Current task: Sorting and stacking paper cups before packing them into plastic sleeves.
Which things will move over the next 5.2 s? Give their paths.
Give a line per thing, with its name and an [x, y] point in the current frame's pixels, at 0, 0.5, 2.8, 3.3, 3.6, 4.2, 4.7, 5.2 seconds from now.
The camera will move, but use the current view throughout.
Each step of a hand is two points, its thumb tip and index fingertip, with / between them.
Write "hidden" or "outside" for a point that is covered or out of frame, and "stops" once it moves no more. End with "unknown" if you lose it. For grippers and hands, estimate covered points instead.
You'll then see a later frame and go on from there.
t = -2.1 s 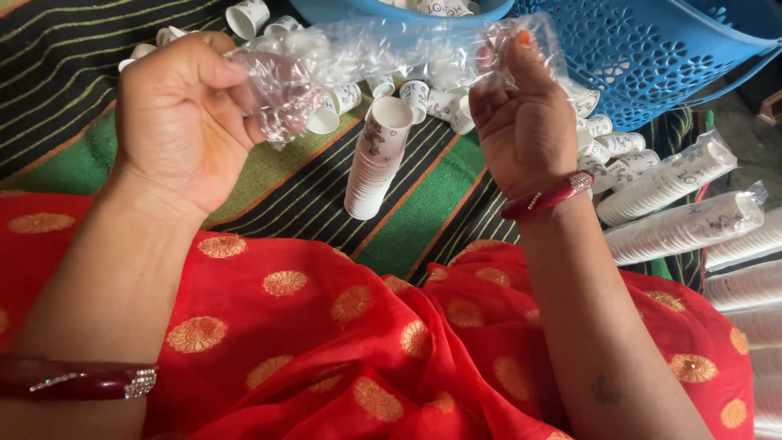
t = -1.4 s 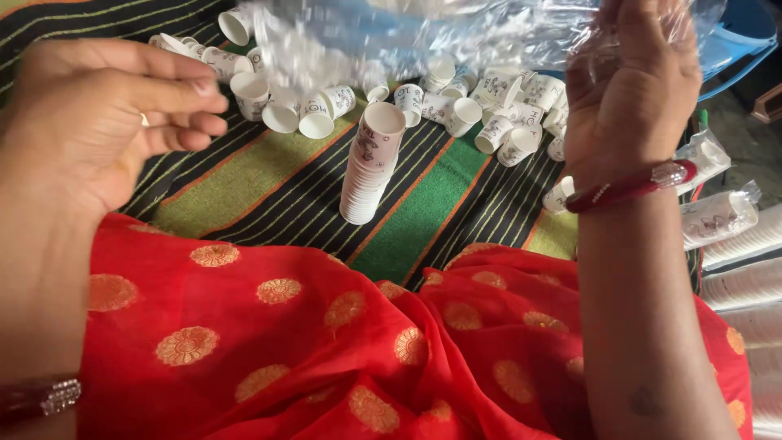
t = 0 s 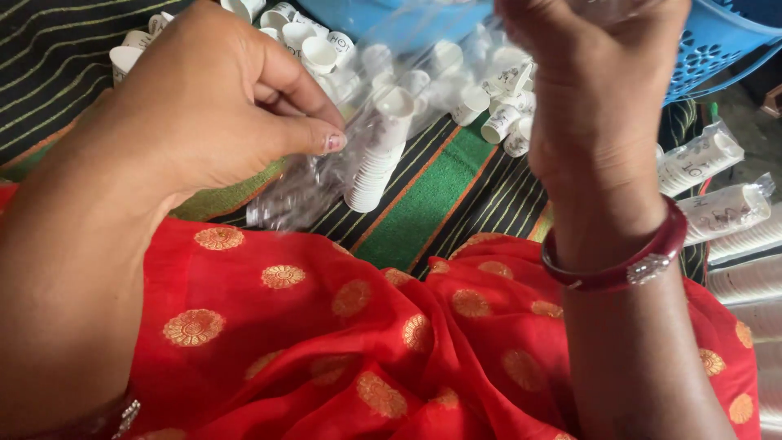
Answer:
clear plastic sleeve: [391, 110] [386, 109] [408, 22] [590, 72] [599, 111] [589, 61] [609, 157] [334, 274]
left hand: [333, 136]/[337, 117] [289, 154]/[280, 91] outside [353, 23]/[365, 17] [378, 33]/[389, 44] [380, 45]/[386, 54] [363, 61]/[363, 68] [359, 88]/[353, 93]
right hand: outside/[527, 20] outside unknown

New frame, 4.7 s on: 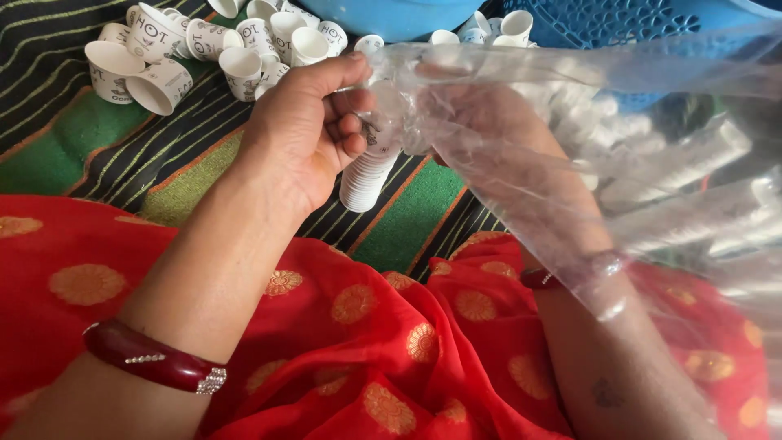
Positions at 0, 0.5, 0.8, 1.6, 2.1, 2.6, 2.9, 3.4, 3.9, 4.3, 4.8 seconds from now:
clear plastic sleeve: [611, 159] [332, 277] [187, 264] [373, 64] [375, 80] [382, 78] [354, 79] [385, 89] [381, 92] [380, 91] [385, 101]
left hand: [359, 61]/[359, 68] [355, 88]/[349, 93] [348, 100]/[349, 106] [345, 121]/[338, 131] [339, 150]/[339, 154] [338, 169]/[337, 169] [339, 166]/[337, 174] [339, 182]/[331, 188] [323, 189]/[316, 190] [326, 199]/[314, 188] [369, 199]/[356, 162]
right hand: [430, 143]/[415, 78] [414, 100]/[415, 110] [413, 101]/[410, 115] [397, 138]/[393, 143] [387, 157]/[386, 165] [384, 177]/[386, 179] [391, 173]/[388, 171] [377, 199]/[383, 191] [375, 205]/[385, 194] [378, 210]/[392, 198] [368, 203]/[370, 180]

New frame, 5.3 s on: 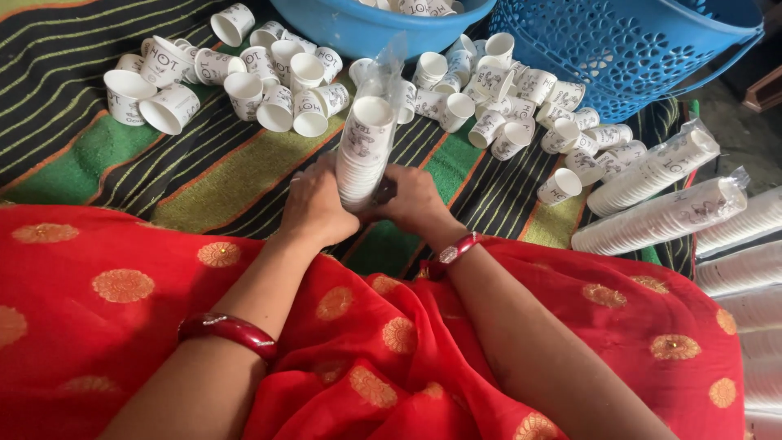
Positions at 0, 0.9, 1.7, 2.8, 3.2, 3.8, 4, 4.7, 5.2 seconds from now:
clear plastic sleeve: [371, 128] [364, 144] [360, 149] [377, 130] [381, 155] [363, 171] [359, 174] [368, 176] [370, 183]
stack of white paper cups: [364, 150] [362, 149] [362, 148] [374, 134] [377, 160] [358, 177] [352, 181] [363, 179] [366, 185]
left hand: [359, 208]/[342, 159] [369, 200]/[343, 170] [370, 194]/[340, 161] [337, 101]/[313, 57] [396, 122]/[388, 104] [372, 81]/[364, 79] [381, 71]/[364, 68] [351, 115]/[347, 85] [352, 130]/[355, 121]
right hand: [364, 215]/[373, 185] [365, 219]/[374, 179] [356, 211]/[364, 183] [412, 59]/[413, 55] [415, 73]/[416, 74] [388, 99]/[387, 71] [372, 150]/[372, 96] [378, 134]/[388, 108] [395, 93]/[413, 81]

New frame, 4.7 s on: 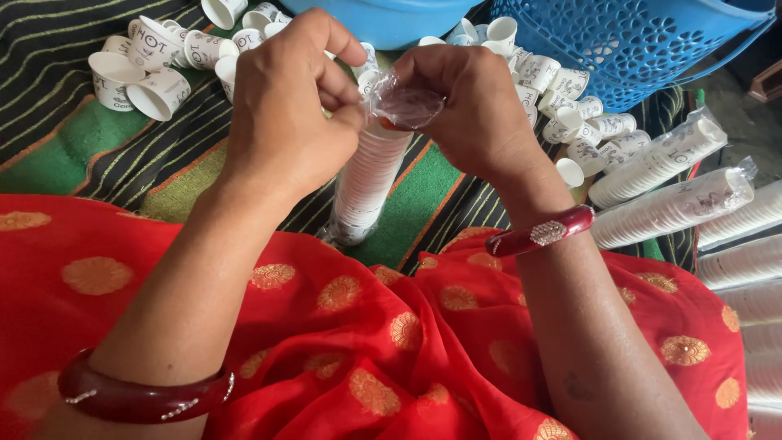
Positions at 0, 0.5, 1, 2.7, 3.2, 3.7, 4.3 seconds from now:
clear plastic sleeve: [371, 165] [373, 172] [375, 178] [400, 33] [564, 143] [645, 197] [611, 202]
stack of white paper cups: [371, 165] [373, 172] [375, 178] [400, 33] [564, 143] [645, 197] [611, 202]
left hand: [355, 101]/[353, 69] [356, 117]/[360, 107] [371, 166]/[366, 126] [285, 20]/[303, 34] [385, 91]/[396, 126] [396, 109]/[400, 139] [395, 117]/[395, 144]
right hand: [382, 122]/[393, 95] [401, 80]/[420, 68] [411, 146]/[393, 120] [486, 52]/[495, 24] unknown

